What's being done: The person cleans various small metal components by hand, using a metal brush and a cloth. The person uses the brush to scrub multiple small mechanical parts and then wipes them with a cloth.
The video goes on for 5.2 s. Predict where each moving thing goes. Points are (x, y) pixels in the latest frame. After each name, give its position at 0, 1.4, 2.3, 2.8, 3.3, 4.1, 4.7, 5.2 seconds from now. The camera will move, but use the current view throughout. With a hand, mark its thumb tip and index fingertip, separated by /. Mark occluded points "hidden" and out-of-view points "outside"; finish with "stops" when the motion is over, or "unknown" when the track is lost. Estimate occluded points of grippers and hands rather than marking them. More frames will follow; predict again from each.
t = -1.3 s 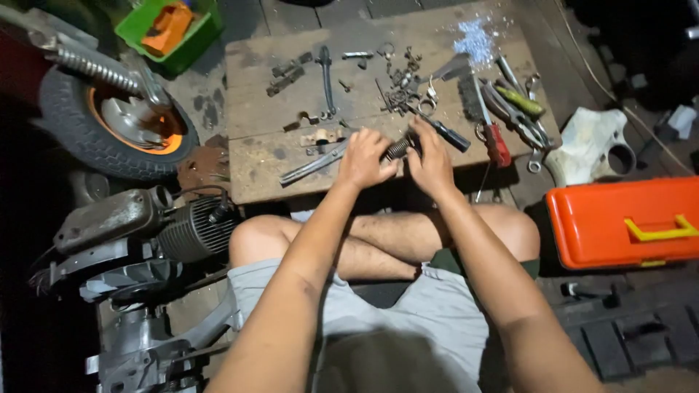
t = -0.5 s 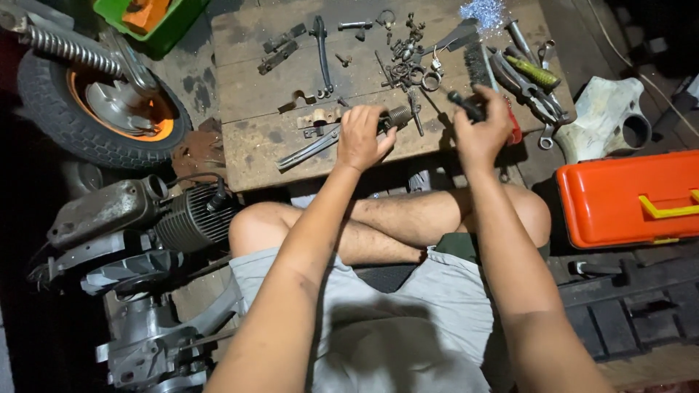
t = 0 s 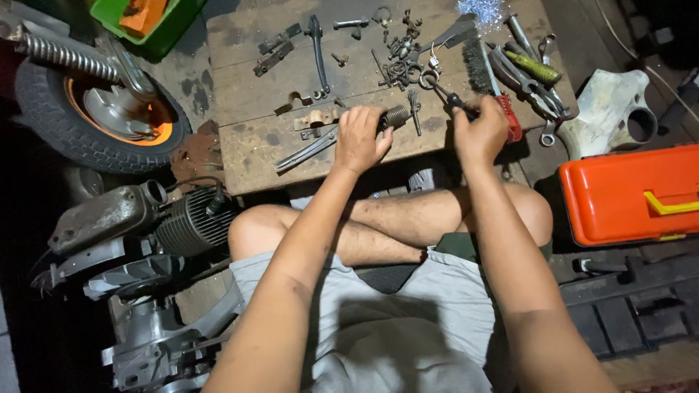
black-handled screwdriver: (452, 99) (468, 95) (446, 128) (421, 147) (435, 137) (433, 117) (426, 110) (425, 111)
left hand: (392, 129)/(384, 110) (389, 134)/(384, 116) (394, 133)/(388, 116) (393, 136)/(390, 116) (399, 139)/(396, 119) (400, 143)/(398, 126) stops
right hand: (454, 112)/(469, 108) (471, 105)/(493, 97) (429, 121)/(433, 112) (407, 139)/(410, 130) (419, 131)/(415, 126) (406, 115)/(413, 124) (401, 113)/(410, 124) (396, 122)/(404, 130)

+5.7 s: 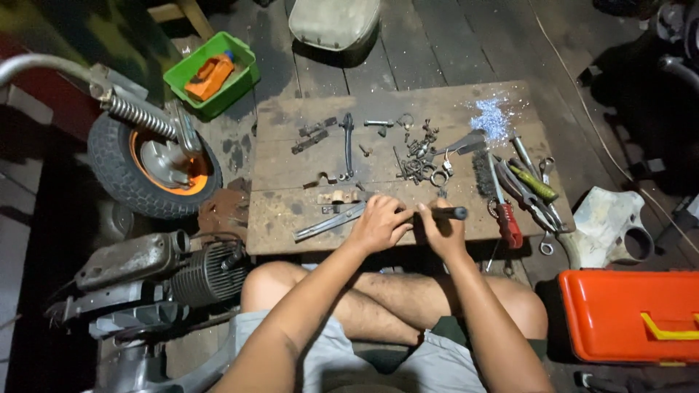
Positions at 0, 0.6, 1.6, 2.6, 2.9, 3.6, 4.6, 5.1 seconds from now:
black-handled screwdriver: (439, 213) (438, 216) (446, 208) (467, 221) (457, 220) (449, 205) (449, 209) (443, 215)
right hand: (421, 206)/(427, 215) (417, 211)/(427, 218) (420, 206)/(423, 213) (439, 213)/(434, 212) (435, 214)/(430, 213) (430, 212)/(429, 207) (428, 208)/(426, 214) (423, 208)/(436, 187)

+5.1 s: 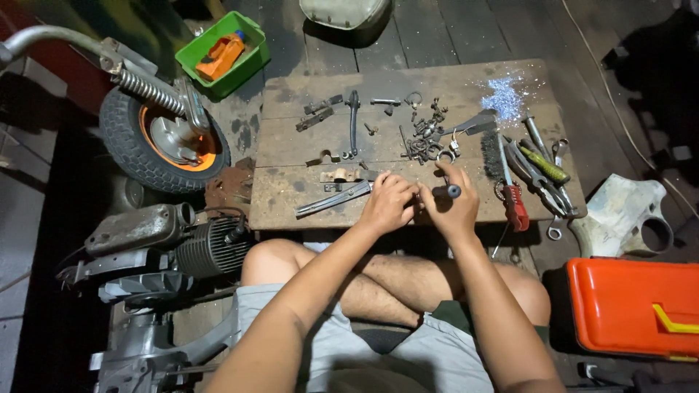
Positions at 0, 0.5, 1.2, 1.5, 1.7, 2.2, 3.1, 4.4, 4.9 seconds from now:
black-handled screwdriver: (443, 192) (435, 189) (439, 185) (436, 185) (439, 193) (433, 192) (424, 191) (434, 192) (434, 188)
right hand: (423, 185)/(436, 163) (443, 175)/(446, 176) (439, 192)/(459, 182) (450, 187)/(461, 188) (453, 190)/(458, 197) (437, 185)/(441, 190) (445, 191)/(447, 195) (450, 185)/(456, 191) (452, 182)/(457, 186)

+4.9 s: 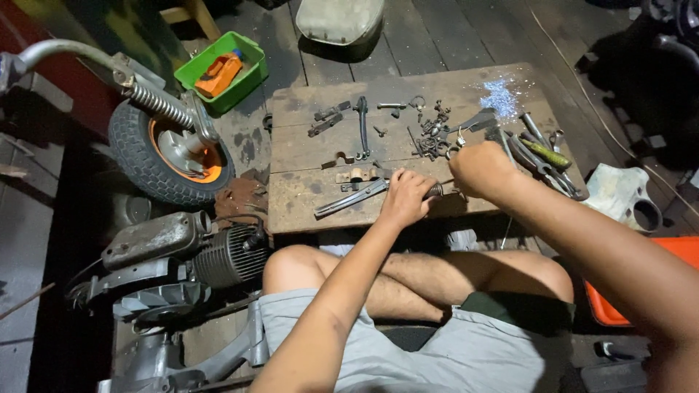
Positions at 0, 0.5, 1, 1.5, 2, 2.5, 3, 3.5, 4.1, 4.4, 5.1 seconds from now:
black-handled screwdriver: (452, 180) (447, 184) (441, 184) (438, 183) (446, 182) (442, 182) (462, 185) (467, 201) (490, 205) (480, 202) (451, 225)
right hand: (470, 173)/(474, 177) (462, 176)/(468, 179) (452, 174)/(456, 177) (449, 168)/(460, 173) (451, 181)/(460, 174) (459, 171)/(462, 175) (469, 166)/(477, 170) (476, 214)/(462, 178) (469, 191)/(473, 194) (453, 201)/(458, 201) (435, 204)/(435, 198)

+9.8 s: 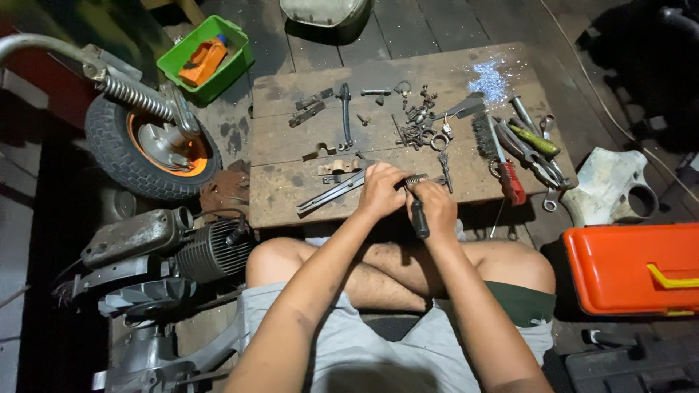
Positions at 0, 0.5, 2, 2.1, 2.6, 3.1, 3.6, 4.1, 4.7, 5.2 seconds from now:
black-handled screwdriver: (417, 210) (424, 210) (424, 214) (416, 217) (417, 218) (414, 218) (416, 218) (431, 210) (430, 213) (436, 209)
right hand: (409, 192)/(409, 188) (408, 196)/(408, 191) (412, 192)/(412, 187) (406, 195)/(405, 191) (407, 192)/(409, 188) (404, 195)/(406, 191) (406, 191)/(409, 190) (425, 189)/(428, 186) (418, 189)/(421, 186) (428, 186)/(430, 183)

